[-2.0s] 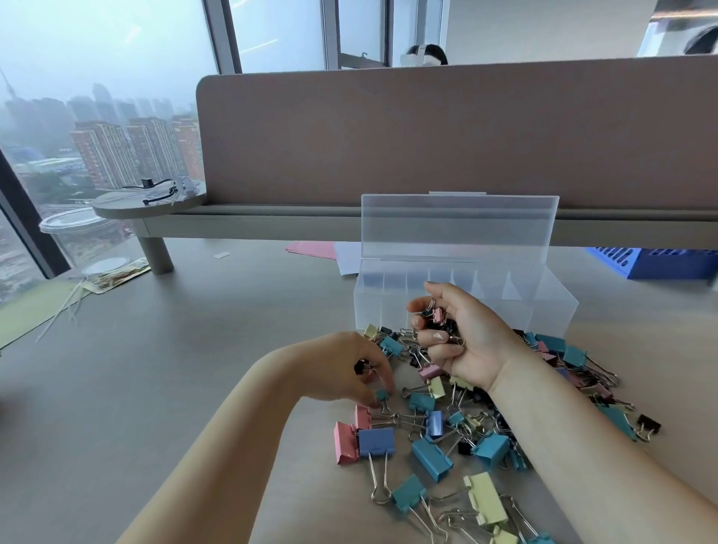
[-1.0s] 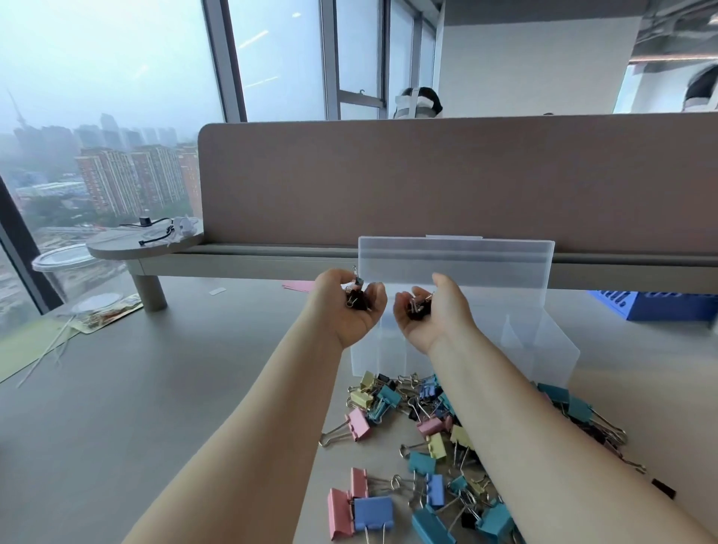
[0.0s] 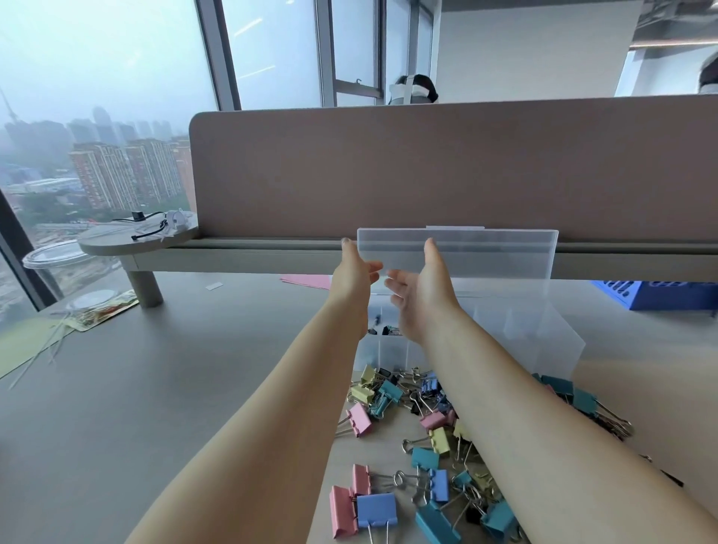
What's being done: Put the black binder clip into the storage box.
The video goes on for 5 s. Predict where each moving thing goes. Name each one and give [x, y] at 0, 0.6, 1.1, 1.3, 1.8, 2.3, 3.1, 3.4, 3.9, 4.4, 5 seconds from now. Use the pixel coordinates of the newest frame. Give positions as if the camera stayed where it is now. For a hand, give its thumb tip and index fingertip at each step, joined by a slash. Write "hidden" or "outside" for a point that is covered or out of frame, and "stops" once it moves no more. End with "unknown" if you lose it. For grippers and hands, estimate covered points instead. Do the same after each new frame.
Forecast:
bunch of small black and blue binder clips: hidden hidden hidden [426, 392] hidden hidden [441, 363] [431, 376] [417, 396] [426, 348] hidden
left hand: [347, 242]/[386, 265] [378, 372]/[369, 368] [386, 411]/[388, 390] [378, 393]/[379, 392] [387, 394]/[390, 386] [371, 389]/[374, 378] [384, 391]/[387, 382] [395, 397]/[386, 389] [381, 388]/[375, 388] [397, 389]/[382, 389] [387, 371]/[393, 360]
right hand: [420, 241]/[377, 274] [416, 369]/[407, 369] [411, 408]/[400, 381] [421, 406]/[405, 391] [415, 392]/[415, 390] [418, 392]/[403, 388] [434, 344]/[431, 355] [404, 377]/[397, 377] [398, 395]/[412, 389] [425, 346]/[422, 360] [412, 366]/[417, 370]

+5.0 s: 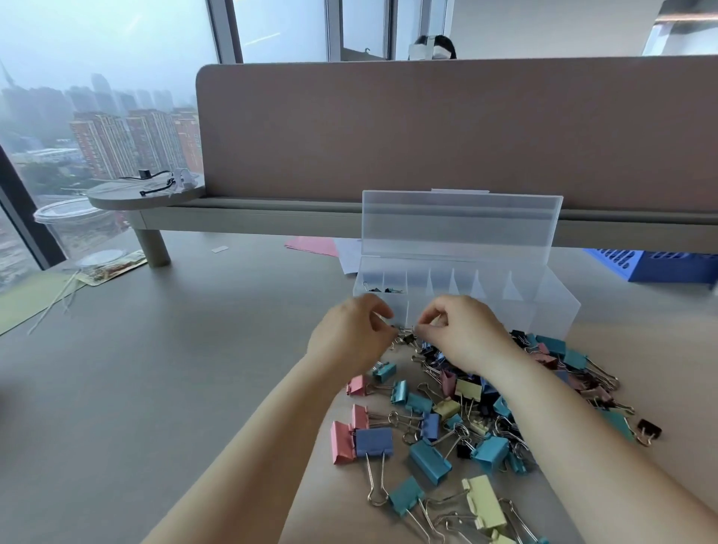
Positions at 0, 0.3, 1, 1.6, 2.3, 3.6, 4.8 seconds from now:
bunch of small black and blue binder clips: hidden hidden [439, 320] [416, 331] hidden hidden hidden
handful of small mostly black binder clips: hidden [355, 327] hidden hidden hidden [360, 313] [376, 326]
left hand: [388, 325]/[394, 316] [353, 312]/[364, 317] [374, 335]/[361, 326] [363, 337]/[364, 328] [364, 336]/[365, 332] [369, 290]/[373, 301] [377, 323]/[371, 325]
right hand: [412, 321]/[417, 326] [399, 332]/[409, 328] [429, 295]/[424, 306] [397, 326]/[396, 331] [373, 341]/[385, 342] [414, 321]/[411, 321] [409, 313]/[411, 319]

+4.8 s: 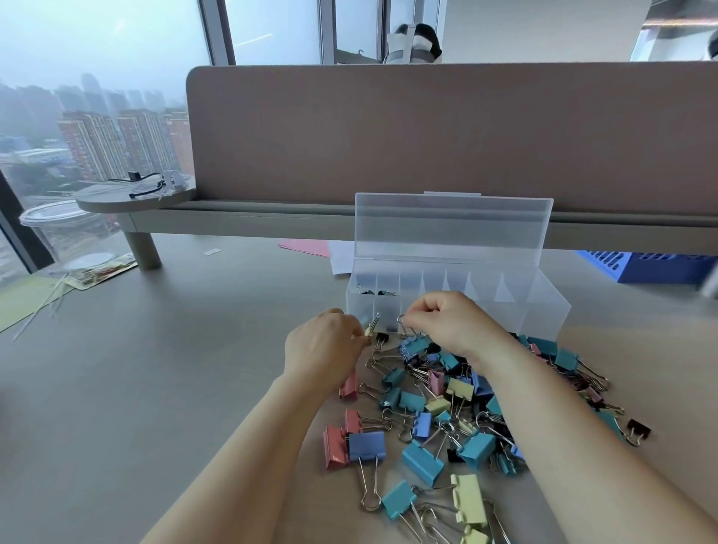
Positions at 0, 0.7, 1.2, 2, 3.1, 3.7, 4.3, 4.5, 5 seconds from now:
bunch of small black and blue binder clips: hidden hidden hidden [444, 316] [435, 326] [432, 343] [439, 325] [441, 319] [447, 304]
handful of small mostly black binder clips: [369, 329] [382, 337] [381, 340] [397, 303] [362, 317] [361, 329] hidden hidden hidden
left hand: [370, 326]/[364, 328] [381, 325]/[386, 328] [381, 331]/[372, 337] [392, 303]/[388, 316] [380, 296]/[385, 303] [385, 298]/[390, 317] [390, 348]/[382, 346] [396, 350]/[376, 348] [393, 350]/[372, 348]
right hand: [402, 316]/[404, 321] [435, 337]/[420, 342] [411, 335]/[419, 341] [427, 315]/[434, 336] [419, 319]/[414, 320] [420, 344]/[419, 344] [427, 350]/[432, 344] [417, 344]/[450, 351] [424, 316]/[438, 325]

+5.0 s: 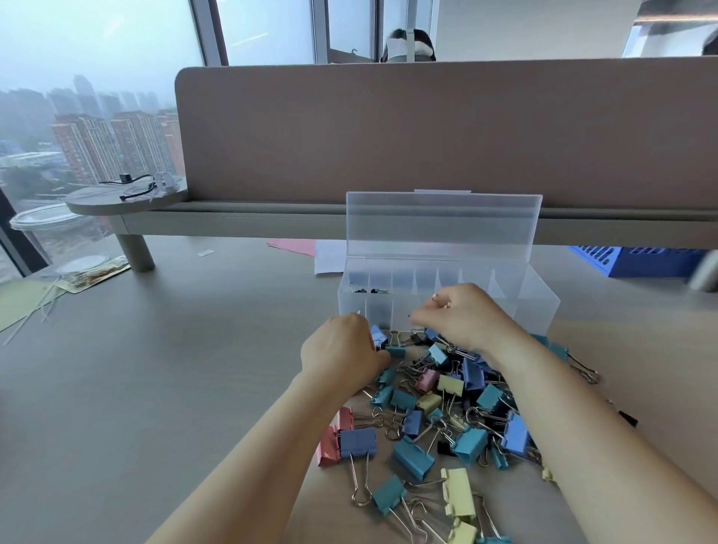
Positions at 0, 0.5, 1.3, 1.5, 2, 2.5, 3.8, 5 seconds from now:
bunch of small black and blue binder clips: [438, 301] [457, 319] [423, 335] [424, 337] [421, 339] hidden [456, 321] [473, 300]
handful of small mostly black binder clips: hidden [370, 324] hidden hidden hidden [386, 343] hidden [391, 319]
left hand: [385, 348]/[364, 346] [372, 312]/[382, 314] [414, 359]/[417, 350] [406, 366]/[408, 361] [379, 333]/[370, 336] [396, 348]/[404, 348] [402, 341]/[394, 330] [394, 309]/[403, 317]
right hand: [415, 313]/[429, 322] [423, 282]/[441, 305] [420, 334]/[408, 326] [420, 338]/[412, 338] [422, 338]/[424, 343] [410, 339]/[418, 341] [421, 332]/[432, 332] [459, 284]/[457, 292]

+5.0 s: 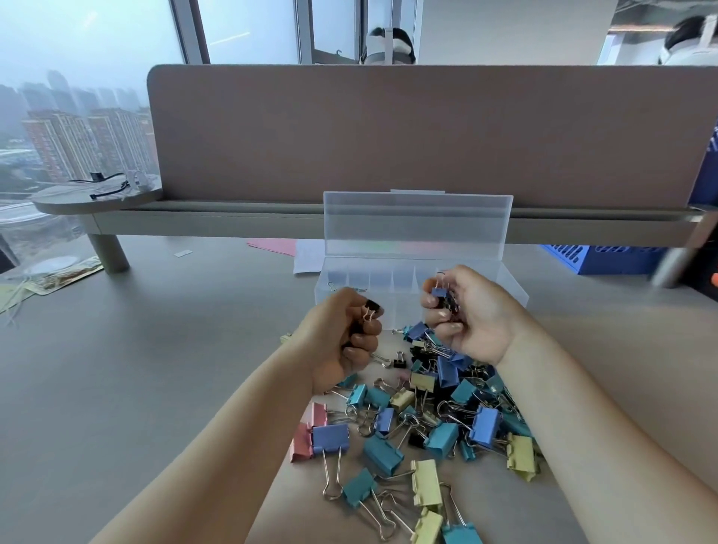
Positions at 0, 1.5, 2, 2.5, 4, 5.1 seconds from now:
bunch of small black and blue binder clips: [444, 297] [397, 349] [412, 342] [427, 335] [423, 324] hidden
handful of small mostly black binder clips: [365, 316] hidden hidden hidden hidden [349, 342]
left hand: [368, 307]/[376, 314] [375, 329]/[378, 325] [399, 338]/[397, 330] [391, 338]/[384, 324] [384, 322]/[370, 334] [366, 306]/[387, 310]
right hand: [431, 281]/[429, 289] [392, 358]/[407, 350] [425, 333]/[440, 342] [411, 356]/[405, 353] [388, 326]/[418, 352] [390, 335]/[417, 344]

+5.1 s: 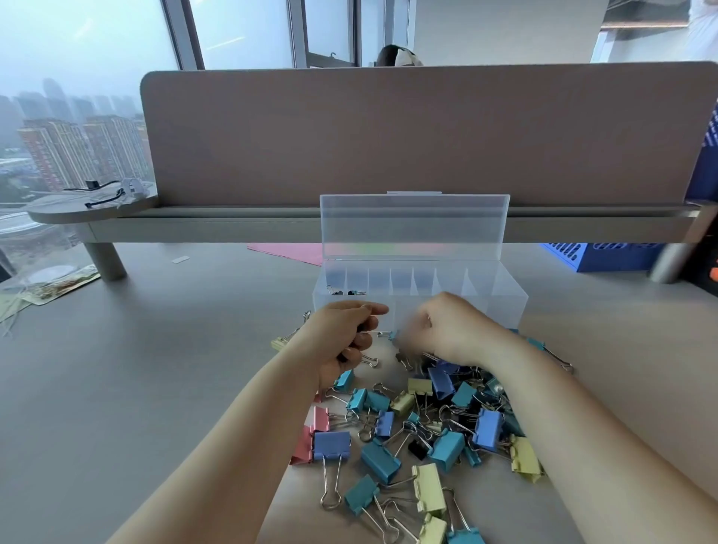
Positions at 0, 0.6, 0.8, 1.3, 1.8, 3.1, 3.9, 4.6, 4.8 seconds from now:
bunch of small black and blue binder clips: hidden [454, 311] [442, 311] [431, 339] [432, 344] [451, 316] [417, 336] [453, 305] [459, 306]
handful of small mostly black binder clips: [349, 345] [370, 352] [377, 355] [394, 360] [396, 365] [361, 327] [354, 352] hidden hidden
left hand: [365, 310]/[386, 313] [392, 352]/[415, 345] [396, 351]/[410, 344] [391, 350]/[405, 338] [393, 357]/[409, 350] [378, 309]/[381, 316] [382, 304]/[392, 319] [385, 329]/[398, 327] [384, 333]/[402, 328]
right hand: [390, 338]/[417, 347] [419, 285]/[417, 300] [398, 330]/[412, 334] [409, 367]/[406, 361] [409, 375]/[405, 371] [414, 292]/[415, 302] [408, 354]/[409, 342] [427, 295]/[438, 299] [446, 289]/[440, 295]

